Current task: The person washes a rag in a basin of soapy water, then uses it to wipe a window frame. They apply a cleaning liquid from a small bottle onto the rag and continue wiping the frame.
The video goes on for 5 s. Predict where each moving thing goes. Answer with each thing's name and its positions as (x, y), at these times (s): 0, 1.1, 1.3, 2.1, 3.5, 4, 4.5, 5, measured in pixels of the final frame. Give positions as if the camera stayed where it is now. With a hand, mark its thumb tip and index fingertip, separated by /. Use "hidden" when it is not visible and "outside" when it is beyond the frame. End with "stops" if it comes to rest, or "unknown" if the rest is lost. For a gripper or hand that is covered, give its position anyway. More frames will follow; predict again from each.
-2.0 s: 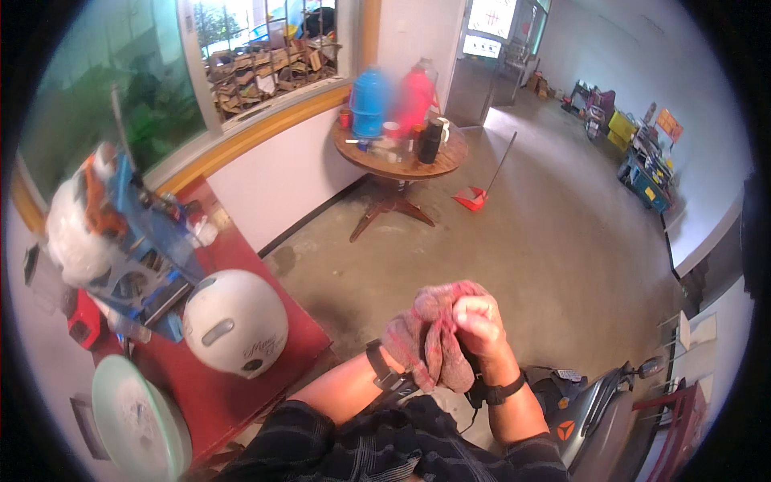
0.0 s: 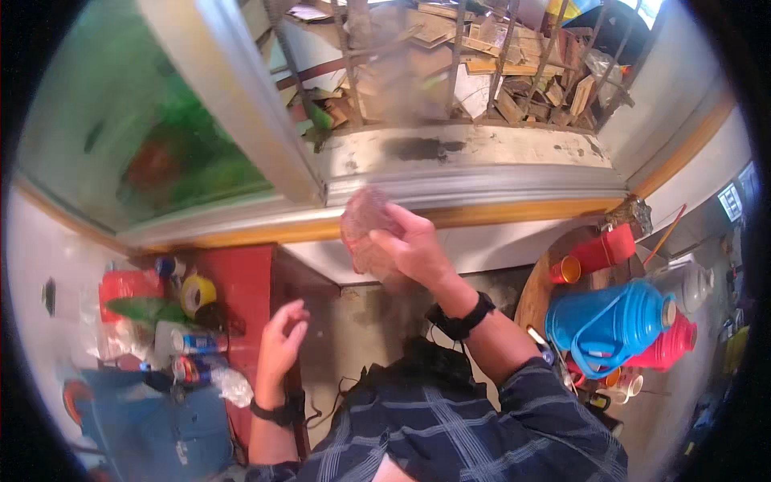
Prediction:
reddish-pink cleaning rag: (367, 229) (400, 185) (393, 186) (615, 196) (588, 189) (614, 201) (617, 215) (606, 211)
left hand: (311, 326)/(308, 302) (347, 278)/(353, 261) (344, 277)/(353, 260) (322, 301)/(322, 293) (318, 280)/(324, 279) (324, 284)/(335, 279) (324, 296)/(340, 277) (298, 315)/(302, 308)
right hand: (377, 236)/(374, 211) (382, 204)/(389, 196) (376, 202)/(384, 196) (616, 187)/(624, 185) (595, 186)/(605, 188) (630, 188)/(633, 182) (622, 194)/(626, 200) (609, 191)/(614, 199)

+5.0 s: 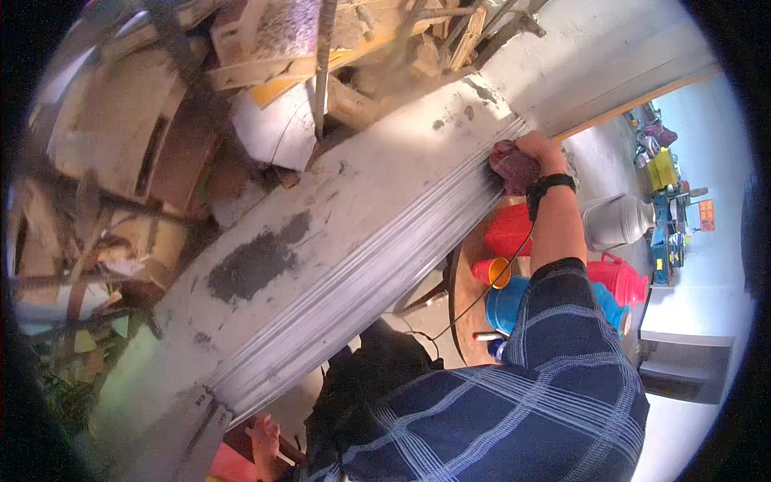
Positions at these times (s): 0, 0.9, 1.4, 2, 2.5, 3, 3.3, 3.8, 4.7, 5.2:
reddish-pink cleaning rag: (514, 167) (359, 308) (370, 271) (323, 335) (351, 315) (337, 207) (365, 333) (391, 318) (436, 204) (395, 214)
left hand: (271, 426)/(267, 417) (260, 410)/(251, 389) (258, 412)/(249, 391) (276, 420)/(268, 408) (285, 436)/(278, 428) (272, 430)/(264, 420) (284, 423)/(276, 412) (287, 423)/(278, 412) (281, 415)/(274, 405) (270, 412)/(262, 401)
right hand: (514, 143)/(520, 147) (355, 284)/(360, 275) (380, 238)/(362, 233) (350, 337)/(341, 334) (374, 320)/(355, 316) (372, 195)/(315, 172) (377, 327)/(357, 315) (370, 298)/(368, 285) (422, 237)/(425, 210) (408, 237)/(395, 218)

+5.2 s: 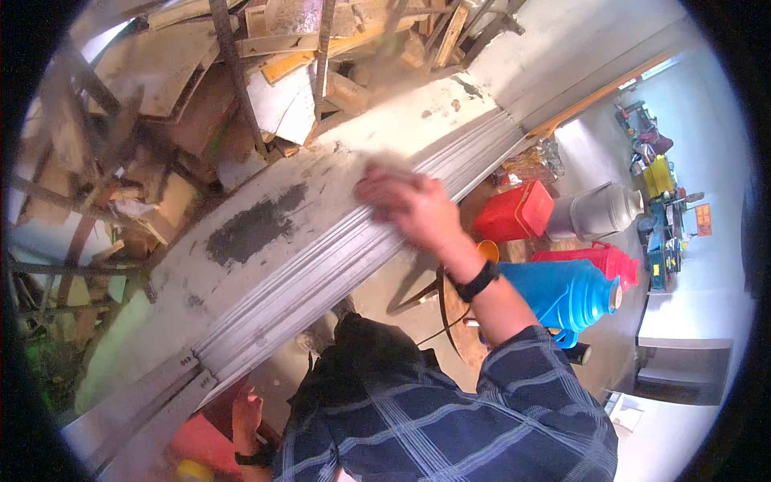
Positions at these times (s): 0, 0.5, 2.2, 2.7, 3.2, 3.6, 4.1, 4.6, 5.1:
reddish-pink cleaning rag: (385, 187) (491, 136) (362, 443) (332, 405) (295, 293) (246, 326) (346, 268) (324, 284) (292, 313)
left hand: (259, 398)/(251, 387) (261, 402)/(253, 389) (369, 429)/(334, 397) (351, 426)/(333, 386) (290, 418)/(268, 388) (287, 406)/(274, 387) (296, 384)/(284, 369) (291, 394)/(278, 380) (291, 400)/(280, 387)
right hand: (397, 209)/(385, 190) (499, 136)/(508, 119) (379, 431)/(373, 429) (350, 431)/(324, 380) (297, 296)/(302, 261) (249, 331)/(242, 315) (336, 261)/(323, 250) (322, 273)/(305, 268) (284, 301)/(277, 297)

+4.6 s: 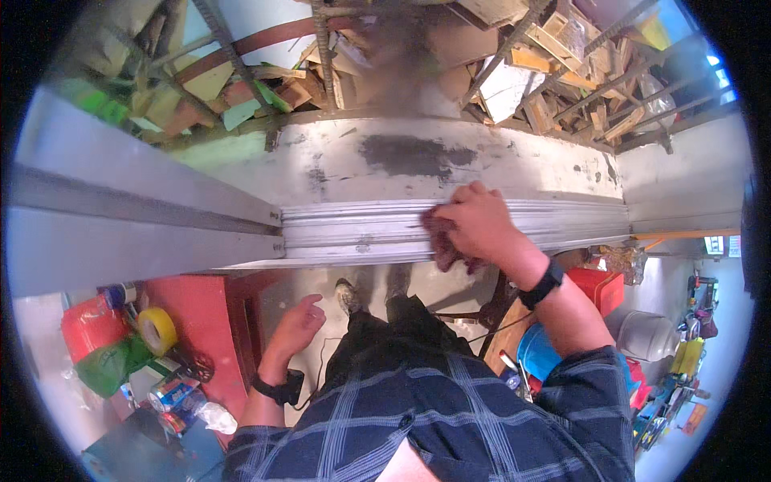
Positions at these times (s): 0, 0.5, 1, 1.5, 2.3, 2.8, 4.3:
reddish-pink cleaning rag: (446, 239) (400, 245) (537, 228) (456, 208) (587, 211) (612, 217) (298, 216)
left hand: (324, 318)/(319, 299) (319, 324)/(315, 306) (313, 325)/(311, 308) (306, 309)/(307, 290) (304, 304)/(305, 289) (313, 305)/(312, 290) (293, 348)/(285, 326)
right hand: (452, 229)/(438, 216) (403, 230)/(395, 223) (547, 215)/(540, 204) (447, 218)/(446, 206) (594, 210)/(597, 203) (619, 215)/(623, 213) (303, 236)/(308, 219)

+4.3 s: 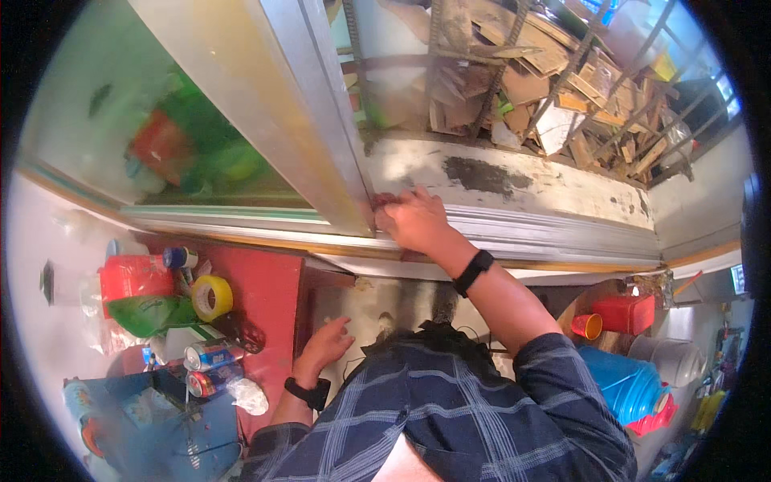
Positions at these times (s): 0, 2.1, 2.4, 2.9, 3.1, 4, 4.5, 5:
reddish-pink cleaning rag: (385, 211) (703, 209) (715, 181) (726, 178) (710, 131) (718, 178) (699, 162) (611, 173)
left hand: (349, 339)/(345, 318) (463, 250)/(465, 247) (476, 243)/(477, 240) (477, 241)/(477, 236) (473, 241)/(473, 237) (475, 242)/(474, 237) (443, 267)/(443, 259) (482, 272)/(468, 217)
right hand: (388, 228)/(393, 216) (705, 214)/(715, 211) (721, 189)/(727, 193) (729, 174)/(735, 181) (713, 145)/(726, 149) (716, 176)/(728, 194) (711, 165)/(717, 171) (631, 180)/(621, 160)

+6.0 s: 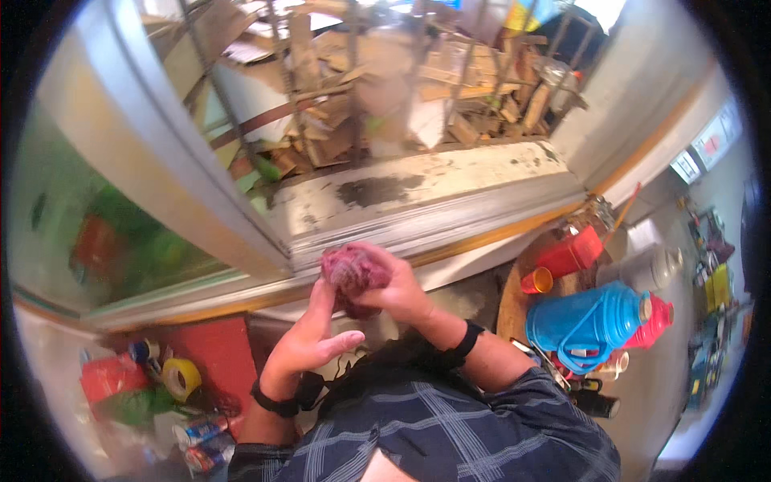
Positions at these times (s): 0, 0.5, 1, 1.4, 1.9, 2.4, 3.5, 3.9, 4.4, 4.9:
reddish-pink cleaning rag: (352, 275) (310, 215) (458, 174) (550, 167) (542, 169) (542, 174) (555, 168) (552, 183) (472, 195) (499, 194)
left hand: (359, 339)/(343, 272) (325, 371)/(318, 351) (324, 350)/(322, 341) (317, 348)/(315, 342) (309, 351)/(318, 347) (309, 354)/(307, 344) (290, 348)/(307, 342) (301, 349)/(299, 339) (286, 353)/(292, 335) (302, 366)/(303, 355)
right hand: (355, 294)/(353, 242) (308, 242)/(305, 217) (452, 188)/(462, 183) (557, 167)/(555, 163) (552, 162)/(547, 159) (550, 180)/(551, 176) (562, 174)/(565, 165) (551, 191)/(557, 177) (486, 207)/(485, 193) (495, 205)/(508, 181)

